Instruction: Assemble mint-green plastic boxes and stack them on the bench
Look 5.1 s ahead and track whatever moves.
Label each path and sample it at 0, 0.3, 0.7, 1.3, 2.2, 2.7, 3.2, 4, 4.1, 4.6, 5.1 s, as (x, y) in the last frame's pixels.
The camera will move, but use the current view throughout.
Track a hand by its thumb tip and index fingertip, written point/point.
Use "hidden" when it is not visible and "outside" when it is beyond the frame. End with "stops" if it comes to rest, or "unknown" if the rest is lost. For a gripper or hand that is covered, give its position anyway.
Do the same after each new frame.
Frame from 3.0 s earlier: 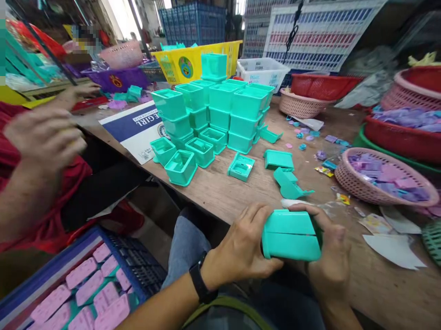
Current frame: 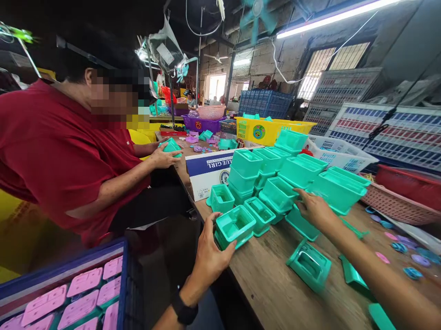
mint-green plastic box: (235, 227) (249, 224) (261, 229) (260, 199) stops
mint-green plastic box: (221, 198) (221, 198) (221, 198) (221, 198) (234, 229) (301, 196) (356, 148) (318, 152) stops
left hand: (232, 241)/(221, 216) (241, 239)/(236, 210) (252, 234)/(256, 203) (261, 223)/(247, 199) (227, 221)/(222, 224) (290, 223)/(297, 215) (275, 198)/(273, 187) (228, 180)/(232, 171) (267, 222)/(271, 220) (278, 251)/(290, 249) (281, 251)/(288, 248)
right hand: (293, 200)/(289, 193) (286, 199)/(291, 189) (266, 246)/(264, 211) (264, 208)/(274, 192) (266, 226)/(259, 217) (310, 227)/(298, 221) (379, 160)/(380, 163) (327, 155)/(331, 154) (326, 153)/(331, 153) (350, 159)/(349, 142) (343, 235)/(348, 237)

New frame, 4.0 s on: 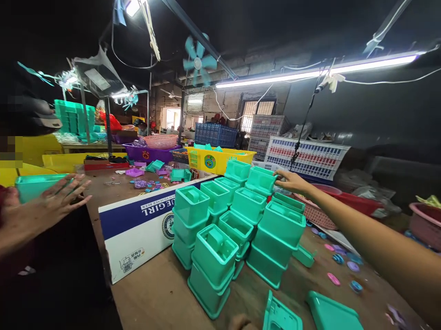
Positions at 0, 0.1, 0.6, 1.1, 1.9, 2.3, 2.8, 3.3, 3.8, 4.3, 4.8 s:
mint-green box half shell: (334, 313) (334, 313) (334, 313) (334, 313) (334, 313) (334, 313) outside outside hidden hidden hidden
left hand: (154, 247)/(164, 227) (220, 301)/(225, 295) outside outside/(255, 328) outside/(252, 298) outside outside outside unknown
right hand: (269, 181)/(272, 180) (268, 180)/(271, 179) (285, 184)/(281, 169) (302, 266)/(305, 266) outside outside unknown

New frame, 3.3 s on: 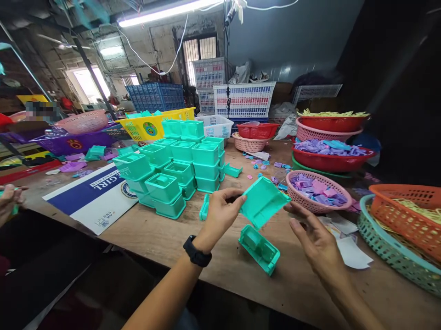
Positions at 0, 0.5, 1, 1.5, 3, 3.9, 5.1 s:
mint-green box half shell: (263, 202) (314, 244) (319, 260) (315, 250) (294, 272) (293, 280) (308, 279)
mint-green box half shell with rounded tab: (259, 249) (259, 249) (259, 249) (258, 246) (249, 242) stops
colourful sticker sheet: (330, 232) (330, 232) (330, 232) (330, 232) (330, 232) (330, 232) (351, 263)
left hand: (246, 197)/(248, 196) (282, 245)/(290, 247) (294, 254)/(294, 266) (250, 243)/(248, 231) (271, 271)/(287, 271) (266, 273)/(284, 267) (274, 278)/(293, 276)
right hand: (289, 222)/(287, 204) (293, 267)/(333, 221) (323, 258)/(330, 231) (323, 251)/(326, 232) (305, 260)/(302, 258) (306, 265)/(296, 267) (358, 260)/(345, 253)

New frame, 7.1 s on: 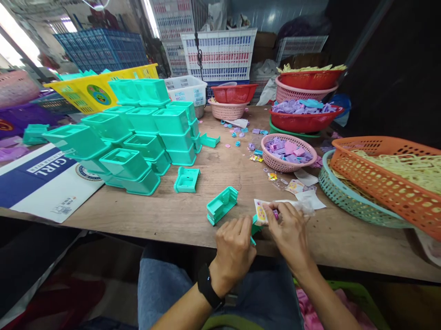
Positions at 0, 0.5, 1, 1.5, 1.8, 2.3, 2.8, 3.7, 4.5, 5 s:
mint-green box half shell: (255, 227) (254, 226) (253, 227) (253, 228) (258, 223) (257, 224) (256, 230) (265, 214) (249, 219) (244, 223)
mint-green box half shell with rounded tab: (222, 205) (222, 205) (222, 205) (222, 205) (222, 205) (222, 205) (222, 205) (226, 210) (229, 218) (229, 221)
colourful sticker sheet: (266, 213) (268, 213) (264, 214) (262, 216) (285, 210) (314, 199) (293, 203) stops
left hand: (239, 235)/(253, 223) (237, 240)/(252, 222) (237, 241)/(250, 222) (237, 241)/(249, 225) (236, 240)/(249, 228) (238, 230)/(249, 221) (240, 226)/(248, 227) (230, 222)/(215, 196) (244, 250)/(229, 197) (243, 249)/(229, 200)
right hand: (264, 205)/(265, 215) (259, 212)/(267, 213) (258, 205)/(261, 216) (255, 205)/(261, 218) (291, 196)/(286, 207) (312, 200)/(310, 208) (283, 225)/(276, 215) (264, 235)/(279, 212) (239, 245)/(248, 196) (245, 248)/(247, 198)

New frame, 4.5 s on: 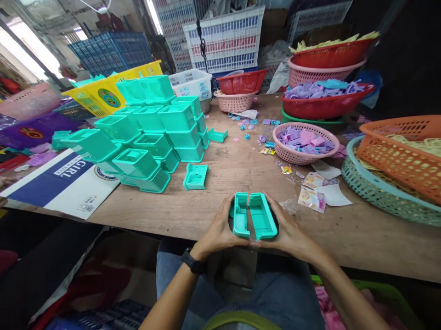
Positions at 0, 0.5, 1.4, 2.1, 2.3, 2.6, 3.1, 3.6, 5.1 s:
mint-green box half shell: (263, 216) (257, 220) (258, 221) (255, 222) (253, 223) (252, 224) (250, 232) (252, 236) (261, 236)
mint-green box half shell with rounded tab: (240, 215) (240, 218) (239, 221) (237, 221) (236, 220) (236, 221) (238, 221) (243, 221) (250, 220)
left hand: (258, 248)/(240, 193) (257, 248)/(240, 196) (256, 250)/(236, 197) (268, 266)/(237, 198) (270, 258)/(236, 200) (268, 248)/(237, 208) (249, 255)/(235, 211) (248, 257)/(233, 217) (256, 258)/(241, 223)
right hand: (252, 242)/(260, 192) (259, 246)/(260, 194) (256, 246)/(260, 195) (258, 242)/(259, 199) (257, 242)/(260, 199) (260, 241)/(261, 200) (250, 251)/(246, 198) (246, 248)/(240, 209) (255, 217)/(260, 220)

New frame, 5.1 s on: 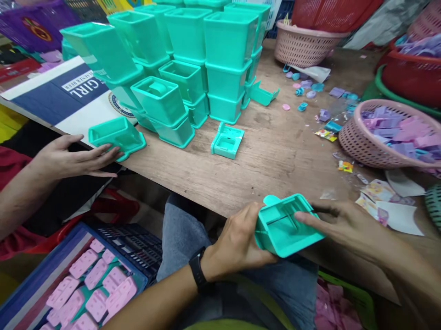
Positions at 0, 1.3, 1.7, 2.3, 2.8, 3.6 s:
mint-green box half shell: (294, 235) (301, 221) (291, 222) (297, 216) (296, 224) (283, 231)
mint-green box half shell with rounded tab: (283, 212) (283, 198) (284, 198) (285, 217) (298, 199) (285, 207)
left hand: (280, 253)/(275, 213) (294, 252)/(270, 184) (287, 245)/(273, 193) (306, 242)/(294, 196) (298, 250)/(275, 180) (283, 232)/(287, 208)
right hand: (293, 212)/(292, 214) (337, 200)/(306, 199) unknown

